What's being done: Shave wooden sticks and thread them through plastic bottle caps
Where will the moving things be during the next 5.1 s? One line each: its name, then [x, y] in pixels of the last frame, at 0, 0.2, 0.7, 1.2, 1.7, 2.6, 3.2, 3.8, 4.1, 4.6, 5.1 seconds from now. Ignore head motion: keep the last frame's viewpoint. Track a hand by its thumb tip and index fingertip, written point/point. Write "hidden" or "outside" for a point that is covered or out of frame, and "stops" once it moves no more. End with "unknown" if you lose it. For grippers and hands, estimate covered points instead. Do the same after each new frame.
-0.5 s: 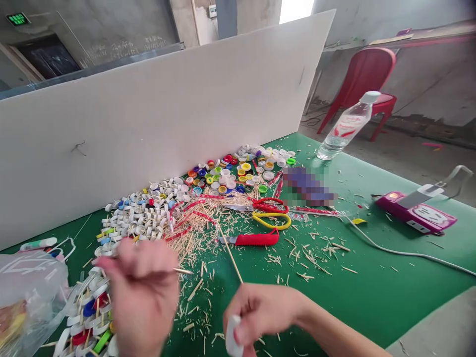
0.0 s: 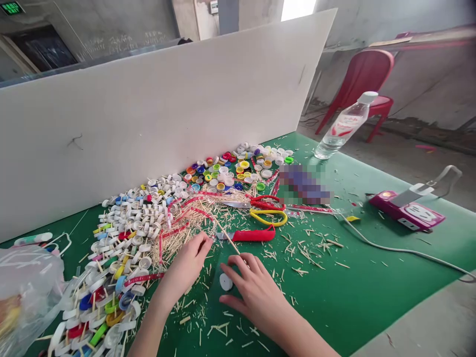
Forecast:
long wooden stick: [229, 240] [226, 235] [232, 230] [266, 239] [253, 239] [217, 267] hidden hidden hidden hidden hidden
left hand: [212, 237]/[209, 251] [215, 246]/[215, 253] [221, 255]/[218, 251] [227, 282]/[225, 268] [223, 278]/[222, 270] [203, 268]/[206, 275] [209, 255]/[216, 258] [210, 255]/[218, 259] [211, 254]/[219, 258] [208, 248]/[216, 255] [213, 252]/[218, 263]
right hand: [220, 296]/[220, 267] [230, 270]/[232, 252] [246, 250]/[241, 245] [253, 246]/[252, 250] [236, 262]/[235, 263] [229, 264]/[219, 255] [218, 270]/[215, 276] [219, 267]/[220, 274] [218, 268]/[219, 275] [216, 265]/[216, 270] [217, 265]/[221, 276]

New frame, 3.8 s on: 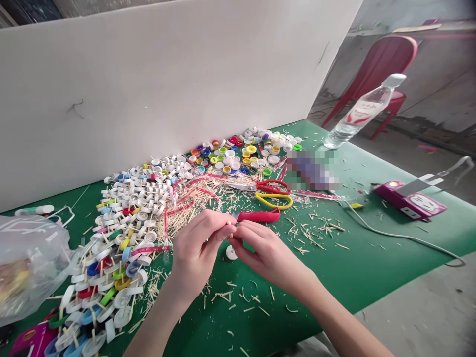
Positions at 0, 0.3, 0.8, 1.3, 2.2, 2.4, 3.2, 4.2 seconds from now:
long wooden stick: hidden hidden hidden hidden [272, 226] [269, 228] [262, 228] [258, 232]
left hand: [228, 225]/[238, 229] [229, 225]/[237, 228] [225, 220]/[233, 226] [229, 224]/[234, 235] [234, 252]/[233, 242] [235, 252]/[236, 243] [233, 249]/[232, 239] [222, 249]/[226, 249]
right hand: [233, 239]/[232, 246] [232, 240]/[231, 247] [229, 238]/[228, 243] [229, 239]/[232, 249] [280, 217]/[273, 225] [274, 220]/[267, 227] [266, 218]/[260, 227] [276, 218]/[264, 226]

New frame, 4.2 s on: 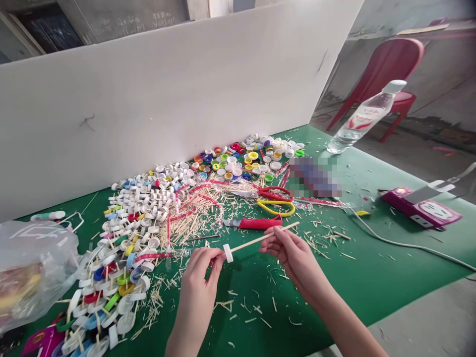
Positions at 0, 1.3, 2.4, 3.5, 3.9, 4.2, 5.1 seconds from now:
white plastic bottle cap: [228, 253] [228, 253] [200, 244] [227, 250] [229, 253] [223, 251] [206, 254]
long wooden stick: [257, 240] [256, 239] [215, 223] [247, 217] [249, 218] [242, 218] [226, 223]
scissors with red and yellow handles: [262, 197] [262, 197] [262, 199] [276, 266] [273, 270] [266, 270] [247, 270]
left hand: [222, 257]/[226, 257] [221, 257]/[222, 252] [198, 252]/[198, 254] [223, 259]/[229, 259] [223, 263]/[231, 265] [218, 259]/[224, 264] [204, 261]/[209, 266]
right hand: [275, 226]/[264, 234] [271, 225]/[261, 234] [272, 202]/[264, 195] [279, 300]/[264, 258] [264, 292]/[268, 277] [250, 282]/[270, 286] [231, 284]/[252, 282]

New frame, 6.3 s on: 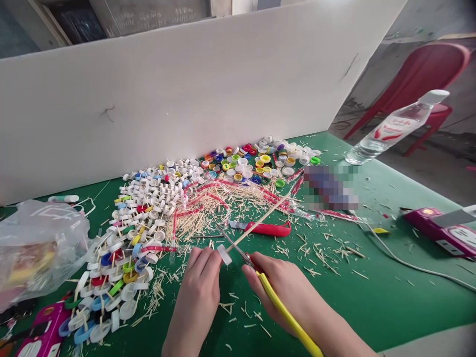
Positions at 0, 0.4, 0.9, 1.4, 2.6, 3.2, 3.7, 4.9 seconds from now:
white plastic bottle cap: [224, 255] [222, 259] hidden hidden [214, 233] [212, 230] [213, 232] [202, 234]
long wooden stick: [251, 229] [252, 232] [228, 218] [223, 207] [234, 207] [237, 200] [238, 207] [229, 207]
scissors with red and yellow handles: [259, 272] [252, 262] [243, 250] [240, 243] [242, 233] [241, 230] [240, 232] [241, 241]
red-handled knife: [261, 229] [261, 229] [261, 229] [261, 229] [261, 229] [261, 229] [261, 229] [276, 271]
left hand: [214, 261]/[225, 267] [205, 263]/[206, 251] [232, 237]/[216, 236] [231, 228]/[215, 235] [220, 235]/[215, 225] [220, 236]/[219, 228] [221, 239]/[220, 235] [207, 236]/[208, 236]
right hand: [241, 264]/[255, 280] [243, 264]/[253, 264] [230, 259]/[244, 242] [227, 256]/[243, 242] [230, 245]/[243, 228] [228, 251]/[241, 227] [228, 254]/[235, 228] [230, 249]/[248, 244]

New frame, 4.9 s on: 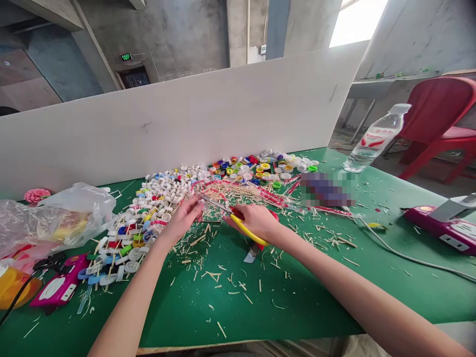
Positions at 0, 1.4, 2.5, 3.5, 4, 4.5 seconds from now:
white plastic bottle cap: [201, 201] [208, 212] [208, 215] [206, 226] hidden hidden
long wooden stick: [223, 181] [228, 189] [229, 189] [230, 192] [230, 190] [219, 197]
scissors with red and yellow handles: [233, 215] [234, 218] [233, 219] [231, 225] [237, 214] [230, 224]
left hand: [204, 201]/[206, 206] [207, 210]/[211, 211] [204, 212]/[207, 219] [207, 221]/[213, 231] [196, 198]/[204, 205] [225, 218]/[211, 218]
right hand: [222, 217]/[240, 222] [222, 220]/[236, 222] [221, 225]/[234, 224] [224, 228]/[229, 225] [232, 218]/[238, 212] [232, 227]/[236, 219]

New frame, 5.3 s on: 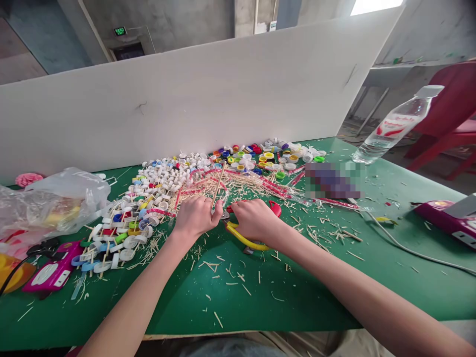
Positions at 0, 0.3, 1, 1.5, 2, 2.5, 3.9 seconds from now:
white plastic bottle cap: hidden hidden [209, 193] [207, 194] [195, 184] [193, 188] hidden
scissors with red and yellow handles: [229, 217] [229, 217] [236, 200] [236, 199] [234, 199] [232, 210] [234, 212]
left hand: [220, 202]/[210, 212] [216, 200]/[210, 211] [214, 195]/[214, 197] [210, 194]/[212, 201] [198, 185]/[200, 184] [195, 186]/[198, 191] [214, 197]/[213, 210]
right hand: [229, 223]/[238, 218] [224, 221]/[237, 217] [222, 209]/[236, 200] [221, 215]/[235, 203] [223, 213]/[233, 199] [232, 202]/[237, 203] [239, 192]/[241, 196]

